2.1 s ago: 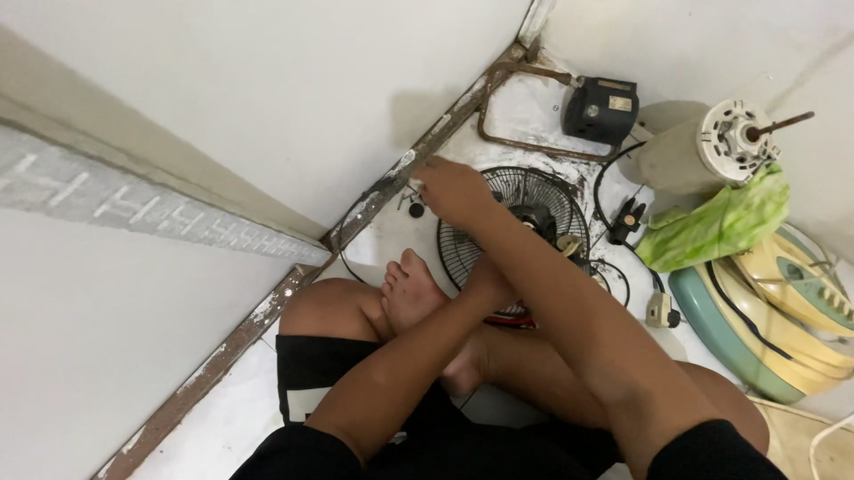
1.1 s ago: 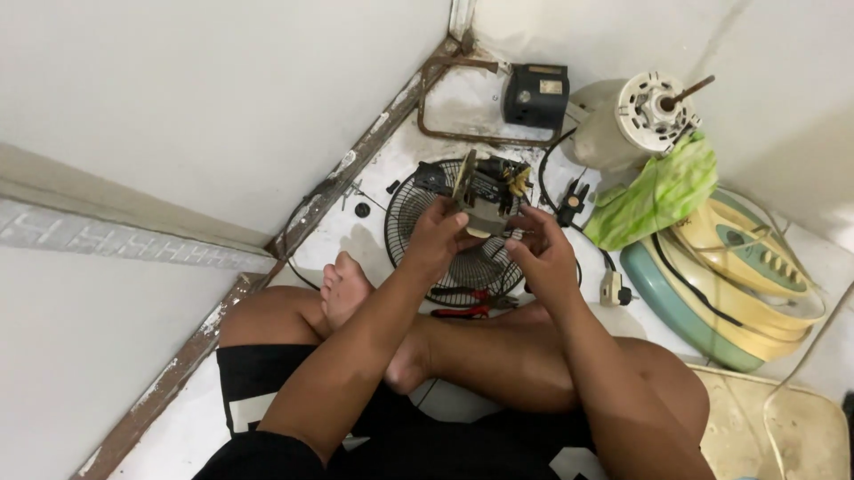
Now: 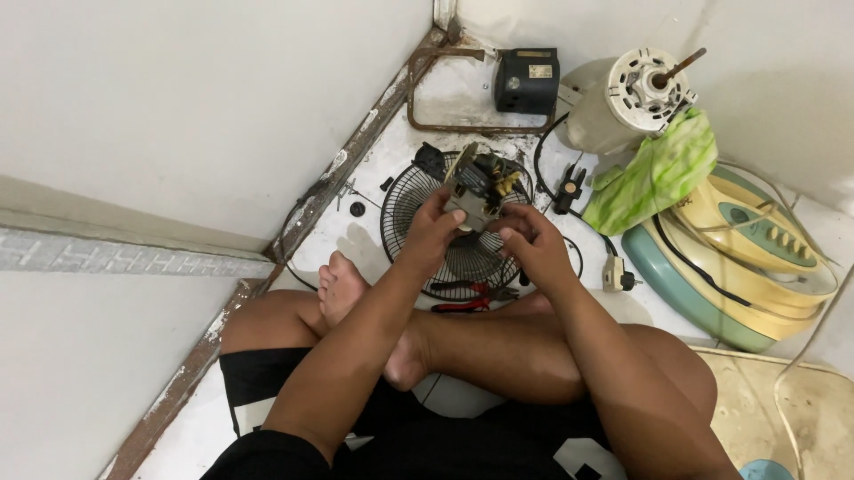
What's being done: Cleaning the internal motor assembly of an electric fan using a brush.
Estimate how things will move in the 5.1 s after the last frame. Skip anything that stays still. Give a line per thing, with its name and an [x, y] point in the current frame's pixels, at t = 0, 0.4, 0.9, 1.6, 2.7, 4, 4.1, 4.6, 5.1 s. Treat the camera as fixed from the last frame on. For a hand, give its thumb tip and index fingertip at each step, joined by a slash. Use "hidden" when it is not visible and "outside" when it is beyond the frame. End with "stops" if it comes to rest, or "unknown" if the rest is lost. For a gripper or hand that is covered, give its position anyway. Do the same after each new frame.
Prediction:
fan motor assembly: [480, 188] [477, 188] [447, 192] [441, 183] [439, 174] [413, 169] [415, 169] [427, 172] [425, 179]
black-handled screwdriver: [523, 273] [523, 273] [519, 260] [514, 240] [502, 264] [515, 253] [512, 255] [458, 240] [458, 240]
left hand: [459, 211]/[457, 187] [450, 210]/[464, 188] [416, 194]/[465, 195] [409, 191]/[454, 193] [411, 188]/[443, 184] [391, 182]/[419, 176] [400, 181]/[421, 176] [408, 183]/[435, 181] [382, 181]/[429, 173]
right hand: [505, 233]/[502, 208] [499, 230]/[500, 211] [499, 231]/[501, 216] [487, 243]/[492, 231] [478, 264]/[484, 249] [518, 232]/[523, 219] [521, 227]/[524, 216] [537, 214]/[539, 207] [535, 244]/[546, 240]

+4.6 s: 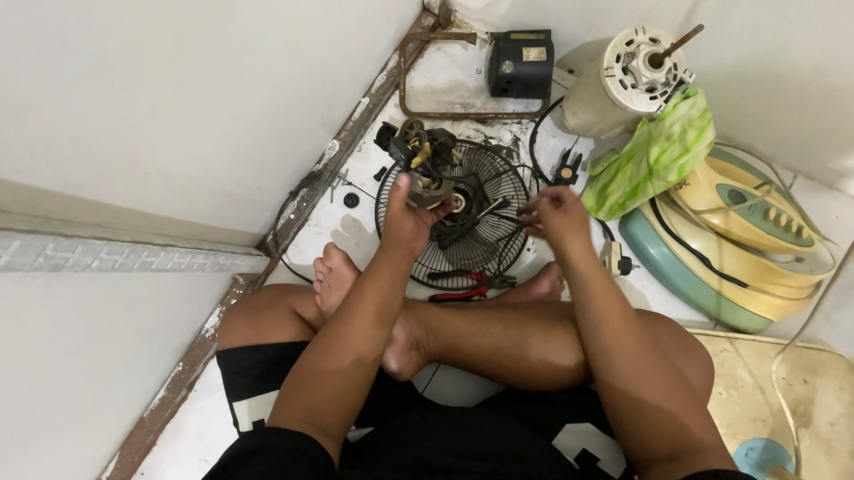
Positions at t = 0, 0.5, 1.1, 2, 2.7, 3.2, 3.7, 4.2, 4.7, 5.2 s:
fan motor assembly: [422, 161] [419, 169] [421, 171] [384, 168] [397, 172] [419, 171] [421, 172] [429, 174] [440, 179] [450, 187]
yellow paintbrush with blue tip: hidden hidden hidden [488, 214] [484, 218] [545, 201] [568, 186] [545, 189] stops
left hand: [402, 174]/[429, 171] [376, 172]/[423, 163] [384, 171]/[428, 166] [355, 177]/[377, 163] [364, 175]/[386, 162] [386, 170]/[411, 158] [391, 168]/[420, 161] [395, 169]/[422, 165] [406, 170]/[433, 165] [429, 180]/[440, 177]
right hand: [534, 202]/[536, 195] [532, 233]/[542, 229] [523, 220]/[530, 215] [509, 202]/[503, 201] [500, 229]/[503, 211] [575, 212]/[578, 205] [614, 160]/[606, 167] [563, 174]/[569, 178] [550, 181]/[547, 189] [542, 182]/[542, 190]

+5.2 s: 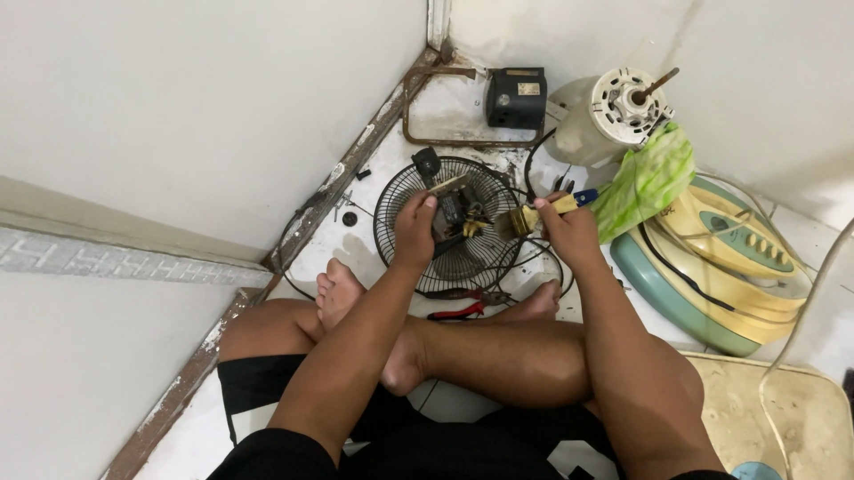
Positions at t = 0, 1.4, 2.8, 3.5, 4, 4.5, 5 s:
yellow paintbrush with blue tip: [544, 211] [569, 196] [564, 196] [567, 195] [564, 197] [568, 197] [561, 200]
right hand: [538, 202]/[539, 209] [572, 185]/[570, 189] [565, 184]/[561, 189] [584, 182]/[572, 188] [588, 182]/[574, 190] [575, 185]/[568, 188] [559, 191]/[558, 193]

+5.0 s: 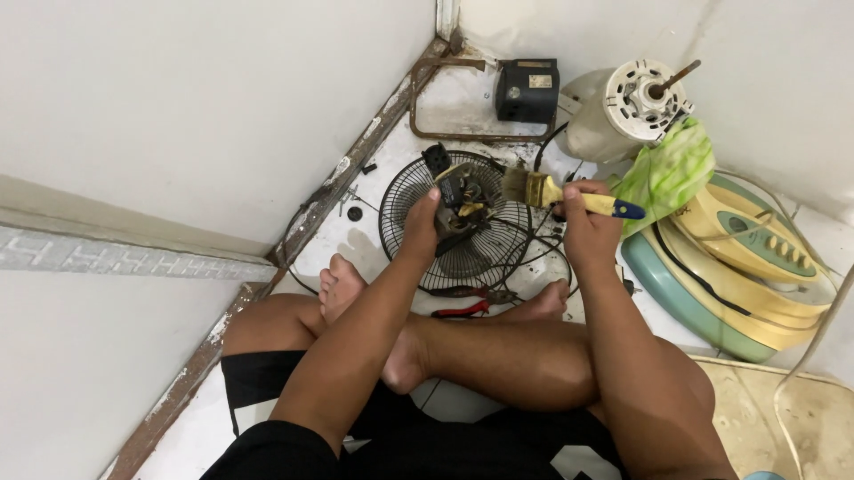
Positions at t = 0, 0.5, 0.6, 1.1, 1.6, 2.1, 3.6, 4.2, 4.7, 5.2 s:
fan motor assembly: [460, 197] [456, 201] [453, 201] [457, 205] [464, 210] [463, 213] [457, 203] [464, 212] [469, 207] [465, 217]
yellow paintbrush with blue tip: [571, 199] [536, 219] [539, 218] [591, 192] [581, 195] [580, 190] [565, 197] [553, 196] [555, 193] [556, 201]
left hand: [432, 190]/[454, 194] [429, 189]/[451, 192] [418, 186]/[449, 189] [421, 189]/[450, 198] [432, 195]/[451, 207] [435, 195]/[453, 209] [413, 191]/[445, 192] [441, 194]/[455, 185] [438, 187]/[456, 193] [432, 186]/[464, 191]
right hand: [570, 189]/[569, 191] [522, 215]/[524, 210] [523, 216]/[526, 210] [618, 183]/[595, 184] [593, 184]/[583, 188] [591, 187]/[581, 184] [573, 192]/[575, 192] [562, 195]/[565, 195] [565, 194]/[567, 189] [575, 200]/[575, 189]

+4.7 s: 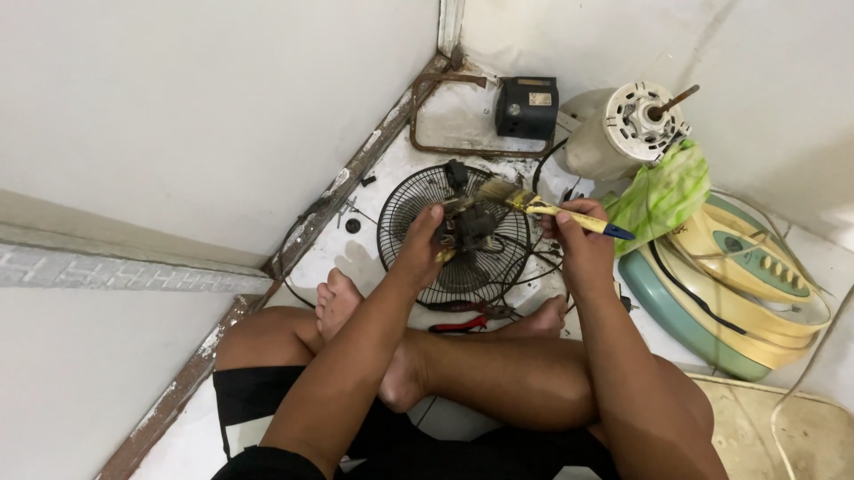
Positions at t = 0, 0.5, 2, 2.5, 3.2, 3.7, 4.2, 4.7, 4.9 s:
fan motor assembly: [467, 224] [463, 234] [459, 216] [473, 226] [490, 221] [496, 220] [460, 198] stops
yellow paintbrush with blue tip: [552, 212] [553, 221] [579, 199] [526, 206] [545, 209] [541, 215] [585, 209] [520, 244] [496, 252]
left hand: [436, 204]/[454, 209] [429, 203]/[462, 208] [428, 201]/[453, 195] [461, 229]/[455, 210] [460, 230]/[462, 210] [483, 246]/[470, 211] [463, 220]/[433, 198] stops
right hand: [563, 213]/[565, 209] [573, 221]/[573, 209] [588, 211]/[591, 197] [480, 253]/[510, 212] [510, 241]/[533, 212] [534, 226]/[534, 208] [612, 225]/[594, 208] [523, 252]/[525, 245] [500, 265]/[501, 253]

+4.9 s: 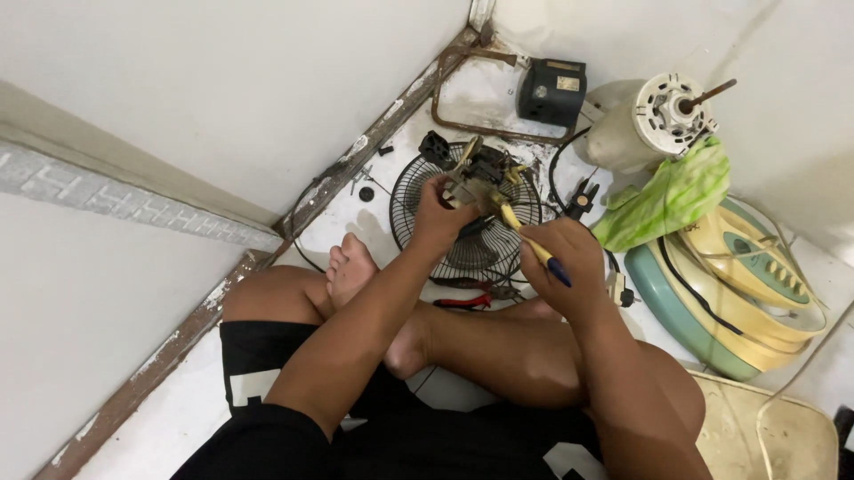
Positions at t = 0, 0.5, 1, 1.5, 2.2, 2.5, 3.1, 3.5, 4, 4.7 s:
fan motor assembly: [476, 177] [482, 177] [488, 181] [491, 181] [496, 178] [495, 177] [475, 173] [479, 176] [498, 189] [496, 187]
yellow paintbrush with blue tip: [522, 232] [537, 243] [543, 246] [525, 238] [523, 232] [533, 239] [600, 196] [590, 235] [529, 219] [521, 224]
left hand: [483, 204]/[450, 178] [488, 210]/[451, 167] [490, 214]/[461, 165] [478, 212]/[468, 170] [477, 210]/[478, 173] [475, 207]/[477, 172] [472, 189]/[447, 160] [476, 196]/[450, 166] [494, 221]/[469, 177] [498, 217]/[467, 183]
right hand: [524, 245]/[527, 234] [538, 247]/[537, 243] [546, 252]/[547, 247] [534, 259]/[537, 250] [530, 252]/[531, 244] [532, 253]/[536, 249] [622, 207]/[621, 199] [592, 224]/[591, 223] [513, 216]/[530, 205] [501, 218]/[518, 213]

